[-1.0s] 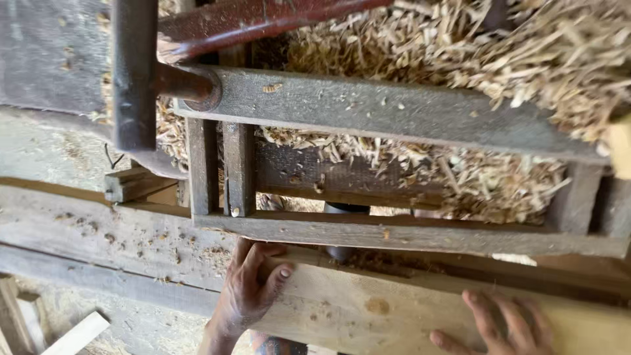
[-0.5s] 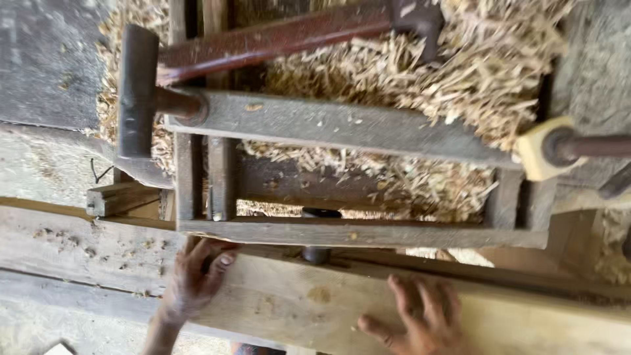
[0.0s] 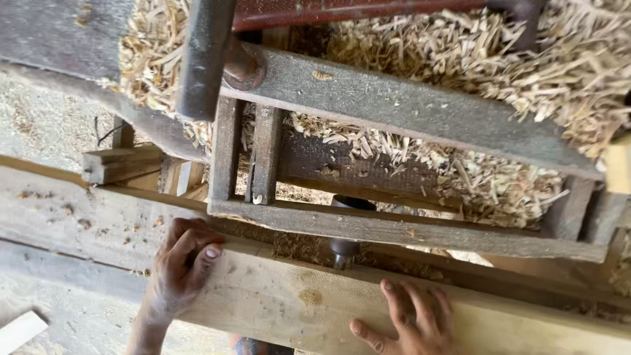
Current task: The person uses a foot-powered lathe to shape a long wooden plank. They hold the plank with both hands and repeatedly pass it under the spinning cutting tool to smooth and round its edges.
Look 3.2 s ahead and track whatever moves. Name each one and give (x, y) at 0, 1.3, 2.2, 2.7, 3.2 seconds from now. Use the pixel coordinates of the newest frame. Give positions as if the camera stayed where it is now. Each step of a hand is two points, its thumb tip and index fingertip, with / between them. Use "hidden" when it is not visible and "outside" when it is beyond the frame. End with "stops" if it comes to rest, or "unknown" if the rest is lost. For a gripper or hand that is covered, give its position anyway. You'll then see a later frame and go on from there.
long pale wooden plank: (345, 311) (351, 307) (382, 291) (352, 298) (379, 337)
left hand: (219, 240)/(217, 232) (229, 259)/(223, 244) (257, 253)/(250, 246) (231, 242)/(225, 232) (241, 275)/(238, 262)
right hand: (360, 335)/(360, 298) (366, 337)/(358, 306) (397, 307)/(377, 297) (375, 314)/(362, 295) outside/(402, 335)

